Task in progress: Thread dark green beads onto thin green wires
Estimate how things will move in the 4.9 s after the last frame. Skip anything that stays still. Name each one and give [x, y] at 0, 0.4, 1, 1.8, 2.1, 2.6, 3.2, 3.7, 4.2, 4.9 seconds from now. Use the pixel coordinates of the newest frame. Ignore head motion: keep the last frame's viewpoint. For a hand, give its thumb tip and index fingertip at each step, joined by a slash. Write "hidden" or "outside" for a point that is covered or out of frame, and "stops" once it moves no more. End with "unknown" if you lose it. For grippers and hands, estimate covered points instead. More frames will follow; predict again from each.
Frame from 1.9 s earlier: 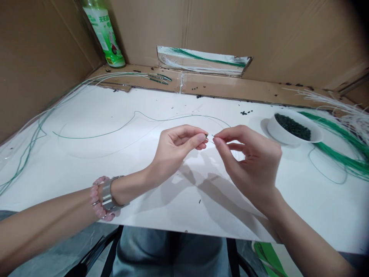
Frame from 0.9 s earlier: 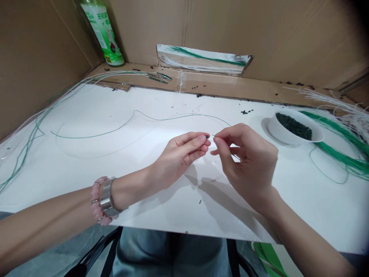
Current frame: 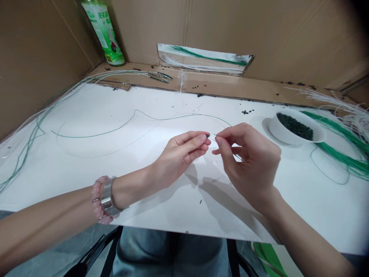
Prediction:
dark green bead: [208, 135] [208, 136] [210, 139] [210, 140] [210, 140] [210, 140] [222, 155] [230, 157] [239, 160] hidden
left hand: [206, 136]/[209, 137] [206, 137]/[210, 137] [209, 138]/[212, 140] [211, 139]/[212, 141] [212, 139]/[212, 141] [211, 142]/[212, 143] [211, 143]/[212, 144] [212, 140]/[210, 140] [209, 136]/[209, 140] [203, 128]/[201, 135]
right hand: [221, 140]/[219, 144] [221, 139]/[220, 144] [220, 142]/[218, 146] [217, 146]/[216, 151] [217, 146]/[217, 150] [220, 144]/[216, 151] [220, 145]/[216, 152] [217, 143]/[221, 146] [221, 133]/[211, 139] [212, 141]/[212, 148]

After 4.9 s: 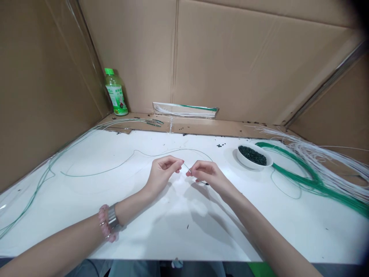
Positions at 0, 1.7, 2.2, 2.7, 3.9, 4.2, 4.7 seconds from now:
thin green and white wire pair: [166, 153] hidden hidden [158, 156] [170, 150] [170, 150] [174, 149]

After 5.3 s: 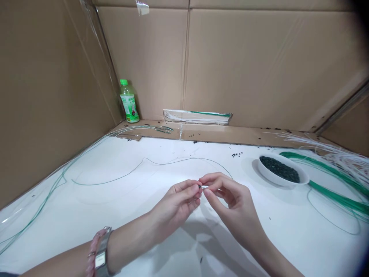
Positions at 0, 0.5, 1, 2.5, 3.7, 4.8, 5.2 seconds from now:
left hand: [200, 185]/[199, 186] [201, 185]/[200, 188] [201, 185]/[202, 189] [202, 186]/[202, 190] [200, 188]/[201, 192] stops

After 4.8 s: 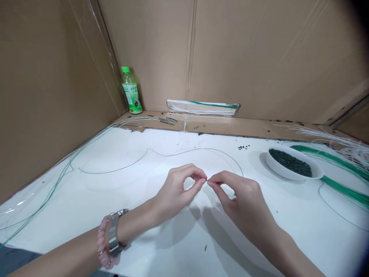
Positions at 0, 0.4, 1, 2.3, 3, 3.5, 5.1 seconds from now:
thin green and white wire pair: [184, 152] [184, 152] [184, 152] [185, 152] [185, 152] [183, 153] [191, 161]
left hand: [204, 180]/[207, 182] [205, 182]/[209, 185] [207, 180]/[209, 182] [207, 183]/[207, 186] [206, 186]/[209, 188] [207, 181]/[208, 188] [234, 144]/[231, 142]
right hand: [215, 185]/[212, 191] [213, 183]/[215, 192] [217, 183]/[214, 190] [217, 185]/[213, 192] [218, 186]/[213, 192] [210, 185]/[214, 185] [250, 171]/[236, 173]

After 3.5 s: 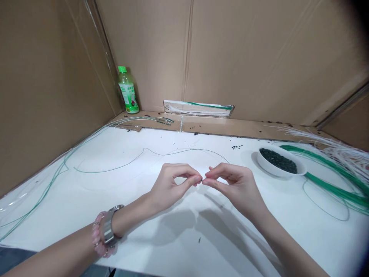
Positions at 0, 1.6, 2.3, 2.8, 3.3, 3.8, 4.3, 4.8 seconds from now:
thin green and white wire pair: [178, 152] [184, 159] [198, 160] [179, 155] [173, 150] [174, 150] stops
left hand: [200, 178]/[201, 184] [227, 144]/[225, 142] unknown
right hand: [203, 182]/[206, 181] [236, 167]/[226, 170] [249, 159]/[237, 162] [237, 161]/[230, 165] [210, 179]/[207, 183] [211, 179]/[207, 185] [211, 181]/[208, 187] [205, 183]/[205, 195]

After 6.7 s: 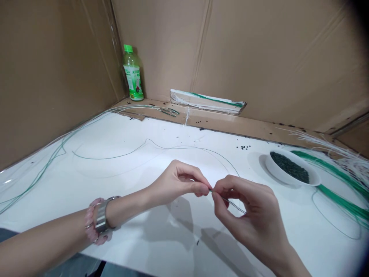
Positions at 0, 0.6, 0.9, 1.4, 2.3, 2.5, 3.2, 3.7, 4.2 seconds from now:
left hand: [211, 190]/[210, 191] [209, 190]/[210, 191] [209, 191]/[210, 192] [209, 191]/[207, 191] [207, 190]/[208, 188] [208, 188]/[206, 188] [208, 183]/[205, 187] stops

